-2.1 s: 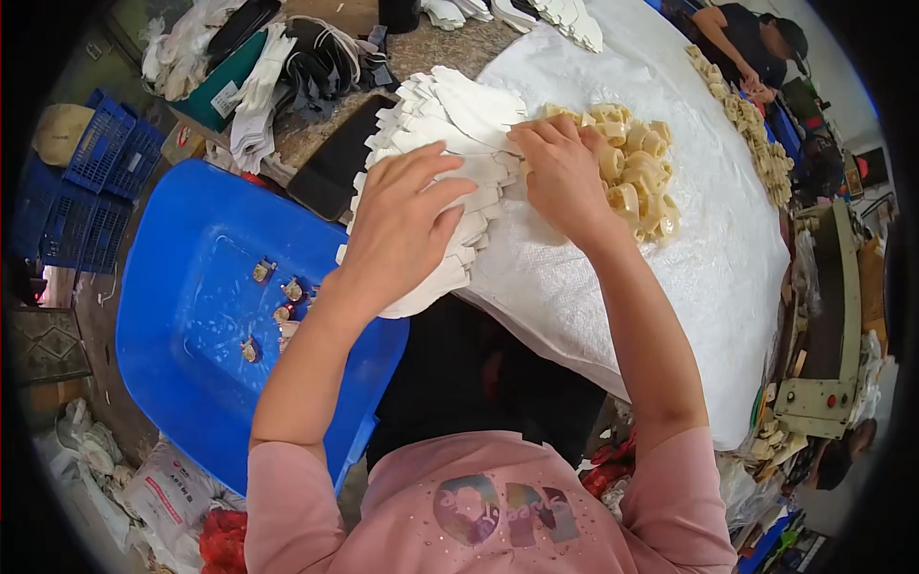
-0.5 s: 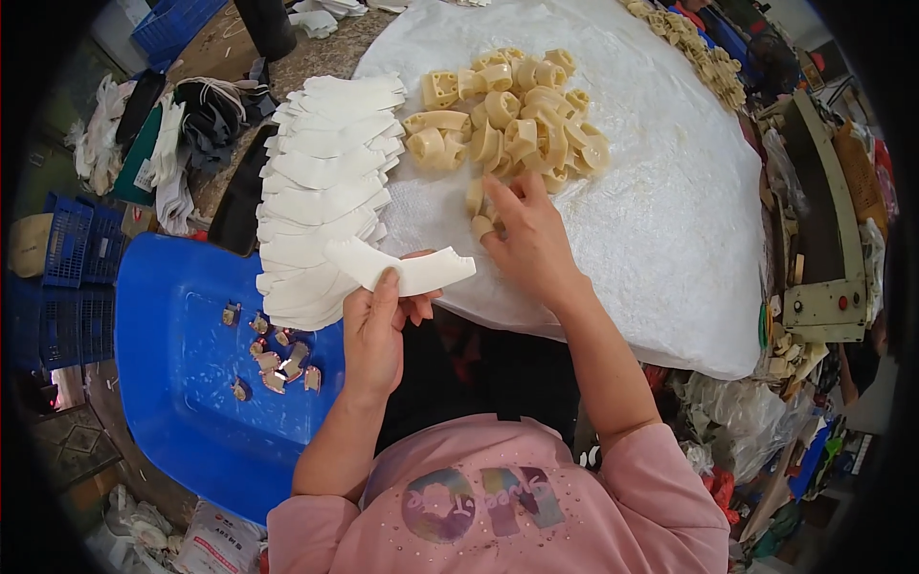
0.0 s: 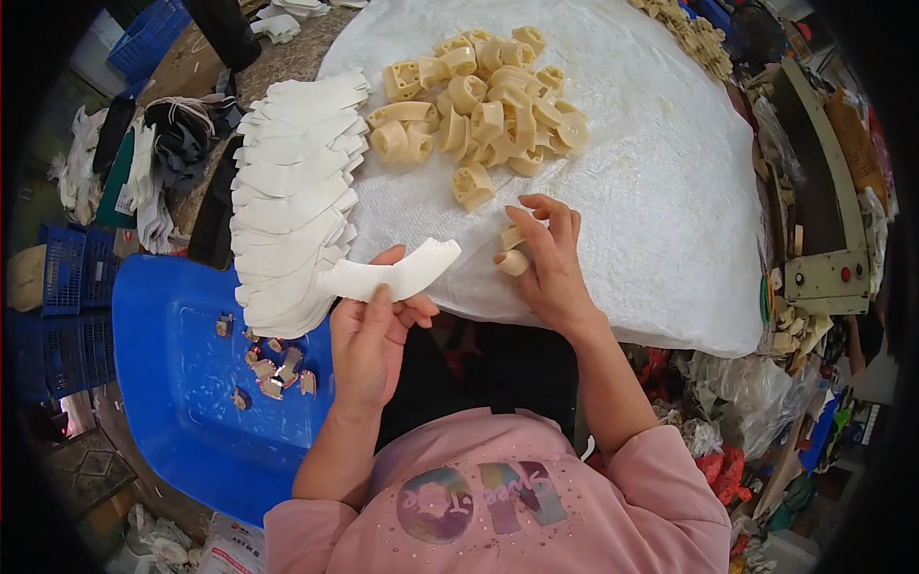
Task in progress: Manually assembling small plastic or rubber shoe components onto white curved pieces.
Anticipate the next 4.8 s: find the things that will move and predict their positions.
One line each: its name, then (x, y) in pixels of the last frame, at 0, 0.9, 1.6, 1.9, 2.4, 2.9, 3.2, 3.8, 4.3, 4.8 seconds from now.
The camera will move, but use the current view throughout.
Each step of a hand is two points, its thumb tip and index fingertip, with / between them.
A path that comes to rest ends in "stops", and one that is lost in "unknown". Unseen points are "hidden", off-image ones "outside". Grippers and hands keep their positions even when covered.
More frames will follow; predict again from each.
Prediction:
beige plastic shoe heel: (513, 237) (480, 327) (477, 303) (466, 302) (469, 297) (483, 324) (470, 333) (467, 331) (495, 333) (496, 350)
curved white strip with metallic pink face: (391, 278) (429, 298) (445, 298) (441, 301) (460, 299) (473, 321) (477, 316) (487, 304) (494, 318) (487, 348)
left hand: (377, 280)/(401, 250) (428, 309)/(456, 286) (451, 314)/(465, 278) (426, 308)/(433, 291) (451, 319)/(457, 293) (483, 323)/(469, 317) (485, 328)/(469, 331) (458, 341)/(459, 341) (476, 349)/(485, 343) (481, 354)/(478, 355)
right hand: (524, 251)/(512, 213) (485, 317)/(498, 306) (484, 303)/(495, 288) (493, 323)/(483, 314) (487, 321)/(482, 313) (491, 338)/(484, 326) (485, 345)/(479, 333) (517, 319)/(500, 304) (523, 333)/(495, 317) (511, 340)/(489, 308)

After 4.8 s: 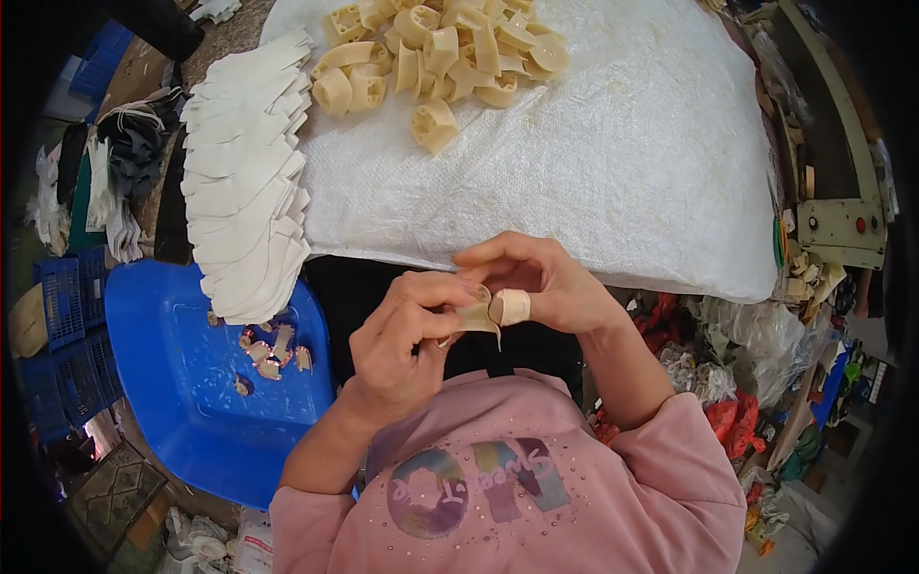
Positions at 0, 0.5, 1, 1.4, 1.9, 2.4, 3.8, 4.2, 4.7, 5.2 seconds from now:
beige plastic shoe heel: (474, 311) (473, 293) (467, 283) (488, 308) (475, 284) (467, 309) (455, 300) (445, 281) stops
curved white strip with metallic pink face: (462, 310) (457, 290) (449, 276) (473, 293) (450, 291) (455, 284) (441, 299) (430, 260) (453, 282) (430, 264)
left hand: (458, 316)/(451, 320) (461, 300)/(445, 283) (461, 289)/(452, 277) (480, 296)/(462, 282) (431, 316)/(451, 229) (410, 299)/(441, 221) (464, 311)/(445, 235) (428, 297)/(411, 205) (476, 309)/(431, 233) (453, 290)/(440, 242)
right hand: (489, 298)/(462, 262) (478, 263)/(461, 216) (478, 278)/(472, 262) (486, 290)/(484, 268) (477, 312)/(468, 228) (468, 271)/(443, 267) (459, 280)/(435, 271) (482, 261)/(446, 225) (459, 271)/(456, 253) (452, 253)/(454, 257)

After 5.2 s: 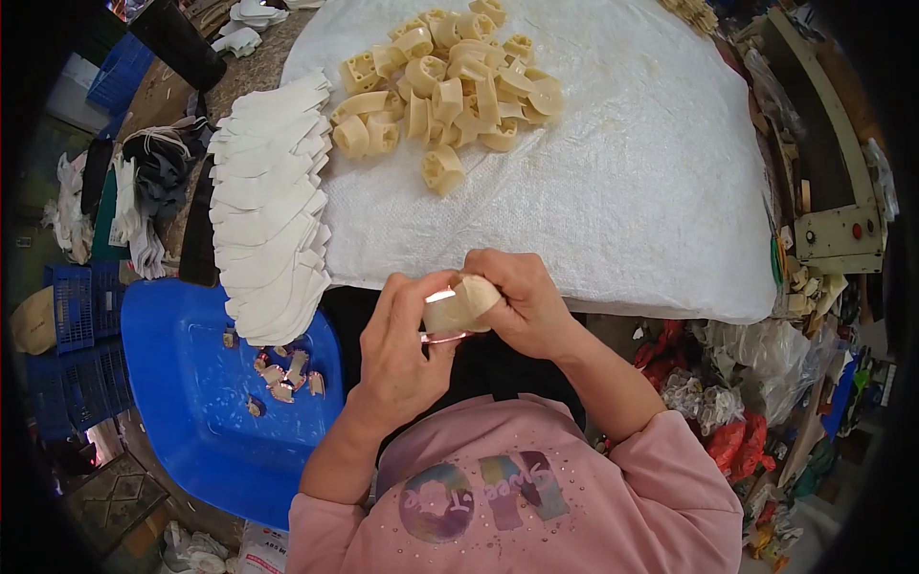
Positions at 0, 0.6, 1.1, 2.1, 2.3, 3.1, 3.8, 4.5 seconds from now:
beige plastic shoe heel: (448, 314) (459, 307) (456, 298) (300, 362) hidden hidden hidden hidden
curved white strip with metallic pink face: (441, 297) (469, 279) (466, 271) (309, 350) hidden hidden hidden hidden
curved white strip with metallic pink face: hidden hidden hidden hidden hidden (267, 110) (347, 245) (360, 250)
left hand: (461, 321)/(450, 278) (482, 308)/(445, 281) (473, 298)/(442, 257) (309, 364)/(287, 343) (276, 360)/(259, 344) (309, 230)/(301, 194) (321, 258)/(334, 213) (339, 258)/(361, 224)
right hand: (461, 288)/(463, 292) (484, 273)/(454, 274) (486, 277)/(454, 256) (362, 211)/(344, 188) (346, 179)/(325, 158) (334, 69)/(294, 66) (469, 197)/(428, 166) (500, 255)/(479, 229)

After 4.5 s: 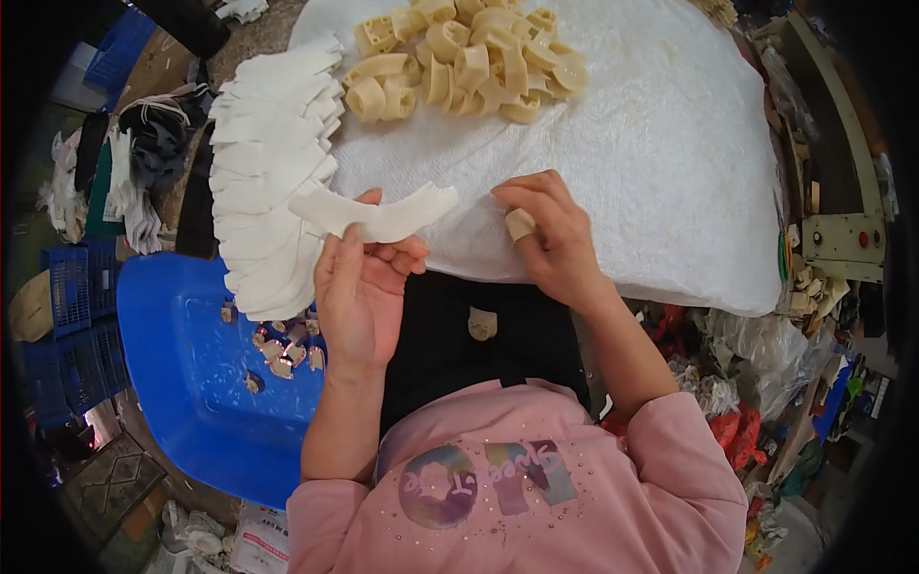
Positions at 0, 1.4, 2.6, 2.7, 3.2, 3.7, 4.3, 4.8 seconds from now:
beige plastic shoe heel: (482, 324) hidden (497, 286) (497, 283) (471, 268) (484, 245) (466, 291) (466, 278)
curved white strip with metallic pink face: (376, 220) (386, 234) (424, 269) (425, 266) (432, 259) (463, 238) (424, 277) (425, 281)
left hand: (353, 227)/(378, 192) (357, 245)/(374, 203) (431, 279)/(468, 242) (429, 281)/(466, 243) (407, 270)/(420, 241) (447, 273)/(450, 236) (430, 273)/(415, 291) (448, 293)/(433, 296)
right hand: (520, 232)/(501, 203) (517, 346)/(507, 333) (490, 278)/(512, 264) (488, 277)/(510, 262) (492, 286)/(493, 274) (489, 283)/(493, 274) (458, 306)/(468, 300) (460, 309)/(465, 292)

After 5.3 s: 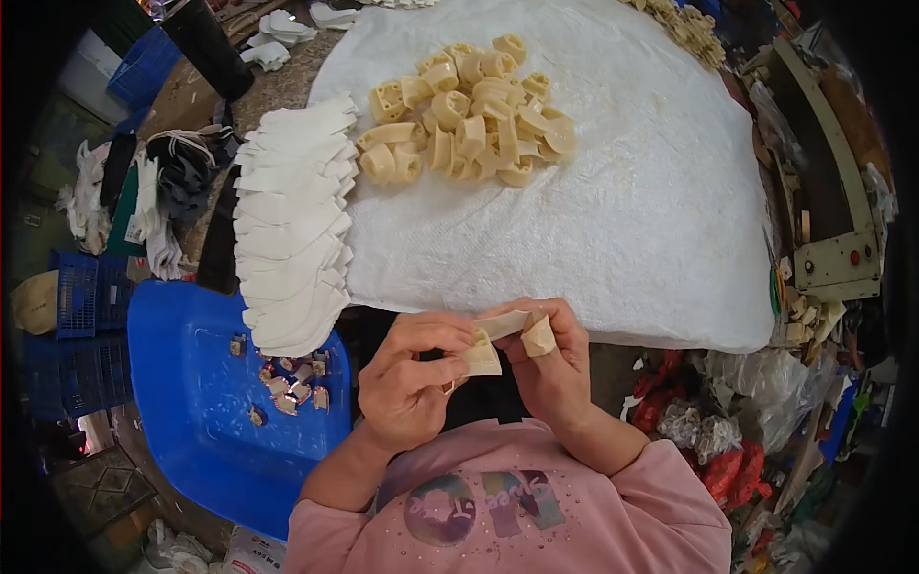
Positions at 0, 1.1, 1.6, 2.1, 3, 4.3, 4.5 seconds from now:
beige plastic shoe heel: (478, 354) (476, 362) (475, 338) (479, 332) (458, 336) (479, 346) (480, 364)
curved white strip with metallic pink face: (497, 326) (469, 357) (460, 333) (470, 327) (449, 316) (462, 330) (464, 348)
left hand: (462, 362)/(460, 365) (471, 368)/(464, 376) (458, 333)/(450, 319) (483, 333)/(472, 323) (458, 335)/(459, 273) (479, 359)/(458, 276) (480, 365)/(473, 289)
right hand: (526, 332)/(501, 315) (484, 365)/(466, 321) (492, 323)/(473, 293) (479, 319)/(488, 314) (462, 349)/(461, 296) (483, 310)/(452, 311) (470, 328)/(463, 330)

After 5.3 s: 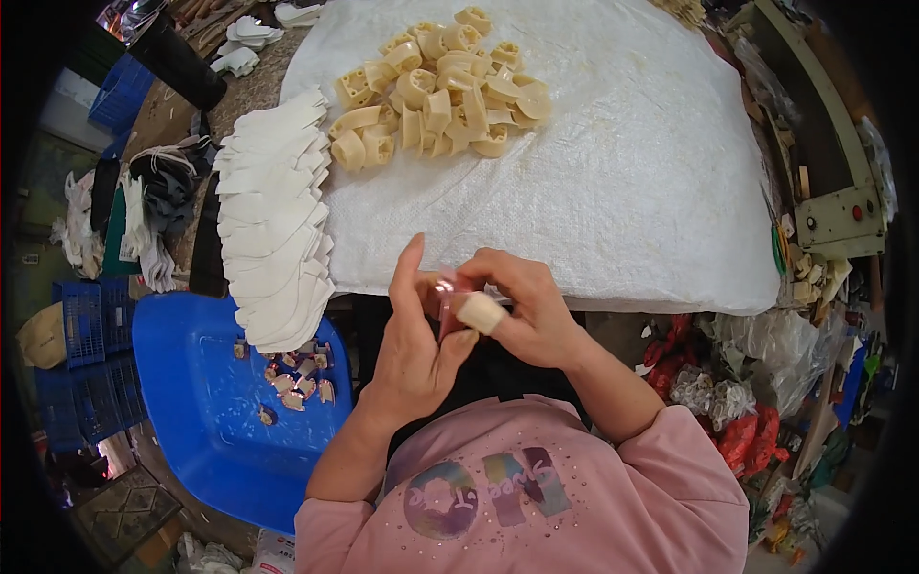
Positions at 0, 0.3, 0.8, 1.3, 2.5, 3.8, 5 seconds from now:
beige plastic shoe heel: (451, 306) (456, 308) (464, 314) (462, 300) (405, 316) hidden hidden
curved white strip with metallic pink face: (447, 291) (445, 288) (466, 285) (466, 269) (394, 295) hidden hidden
curved white strip with metallic pink face: hidden hidden hidden hidden hidden (267, 215) (338, 278)
left hand: (483, 338)/(426, 250) (459, 326)/(442, 277) (481, 322)/(449, 291) (486, 301)/(444, 288) (383, 313)/(424, 311) (305, 265)/(277, 238) (367, 296)/(367, 239)
right hand: (457, 305)/(460, 284) (479, 266)/(469, 276) (482, 278)/(467, 286) (487, 269)/(453, 268) (445, 269)/(417, 257) (307, 199)/(285, 199) (378, 281)/(377, 267)

